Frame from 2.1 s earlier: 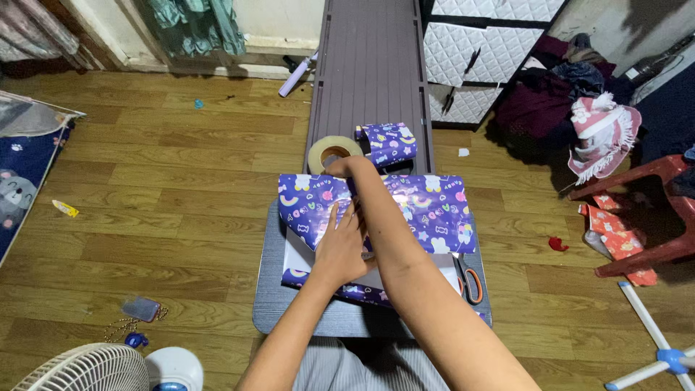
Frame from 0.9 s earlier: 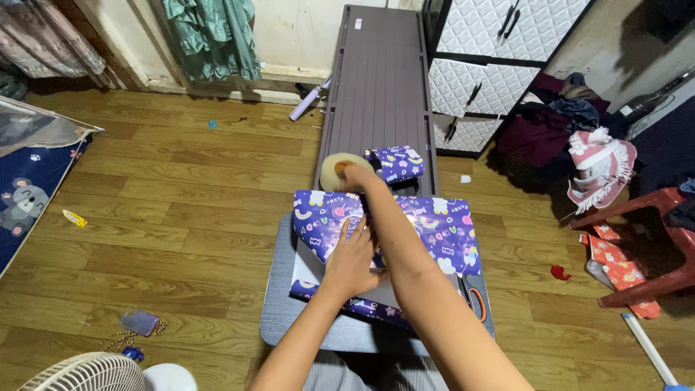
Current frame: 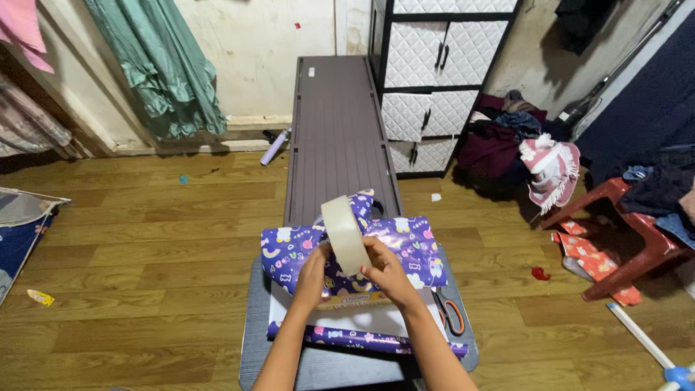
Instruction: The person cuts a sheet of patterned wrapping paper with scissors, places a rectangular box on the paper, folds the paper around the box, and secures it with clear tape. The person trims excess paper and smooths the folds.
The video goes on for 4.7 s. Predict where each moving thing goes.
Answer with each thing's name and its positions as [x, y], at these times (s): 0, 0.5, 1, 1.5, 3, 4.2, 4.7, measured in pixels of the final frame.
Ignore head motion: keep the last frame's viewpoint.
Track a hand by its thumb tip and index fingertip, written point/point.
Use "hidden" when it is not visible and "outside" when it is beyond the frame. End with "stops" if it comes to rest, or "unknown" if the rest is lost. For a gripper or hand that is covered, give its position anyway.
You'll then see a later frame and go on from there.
roll of clear tape: [345, 235] [360, 237] [384, 208] [380, 225] [366, 245] [471, 265] [449, 268]
purple patterned wrapping paper sheet: [353, 258] [349, 244] stops
left hand: [321, 256]/[325, 246] [333, 249]/[327, 224] [349, 245]/[344, 225] [359, 252]/[344, 238] [333, 225]/[332, 227] [477, 226]/[471, 225] [457, 238]/[452, 236]
right hand: [361, 270]/[355, 245] [396, 260]/[393, 259] [421, 229]/[402, 206] [415, 241]/[398, 227] [405, 251]/[367, 275] [458, 318]/[458, 313] [440, 325]/[448, 324]

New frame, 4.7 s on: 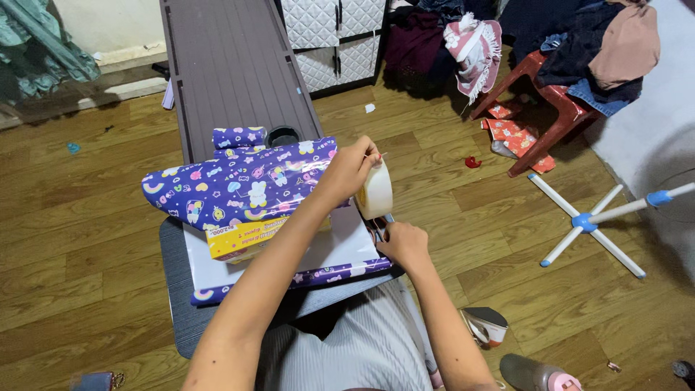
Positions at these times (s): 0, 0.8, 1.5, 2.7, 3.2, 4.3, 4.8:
black and orange scissors: [379, 231] [373, 231] [387, 232] [429, 174] [410, 169] [409, 163] [431, 175]
left hand: [377, 155]/[372, 155] [377, 157]/[373, 156] [359, 153]/[356, 150] [366, 163]/[366, 157] [366, 164]/[367, 159] [362, 153]/[360, 151] [362, 151]/[359, 149]
right hand: [382, 244]/[390, 241] [372, 238]/[384, 236] [394, 242]/[403, 236] [441, 204]/[453, 172] [433, 184]/[436, 159] [438, 162]/[438, 155] [450, 202]/[463, 185]

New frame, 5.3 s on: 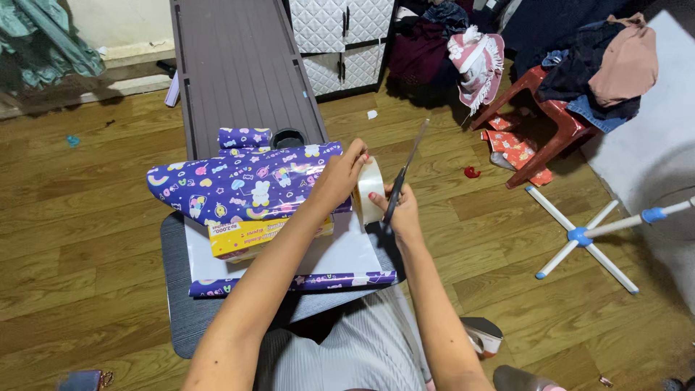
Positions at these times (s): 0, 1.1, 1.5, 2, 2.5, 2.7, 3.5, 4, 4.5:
roll of clear tape: [369, 192] [371, 192] [384, 209] [382, 230] [371, 236] stops
black and orange scissors: [403, 174] [404, 175] [370, 196] [350, 227] [396, 211] [387, 224] [400, 251] stops
strip of clear tape: hidden [339, 168] [311, 174] [299, 184] [283, 183] [287, 183] [283, 205] [296, 188] [333, 190]
left hand: [365, 155]/[362, 154] [331, 150]/[333, 153] [281, 153]/[288, 156] [251, 175]/[262, 175] [242, 183]/[257, 185] [247, 185]/[259, 184] [270, 206]/[277, 209] [221, 211]/[240, 213] [195, 226]/[206, 226]
right hand: [370, 197]/[383, 190] [374, 199]/[390, 191] [369, 226]/[387, 203] [364, 248]/[374, 228] [396, 242]/[413, 235] [401, 247]/[411, 236] [300, 214]/[289, 195] [318, 194]/[319, 191] [357, 190]/[356, 190]

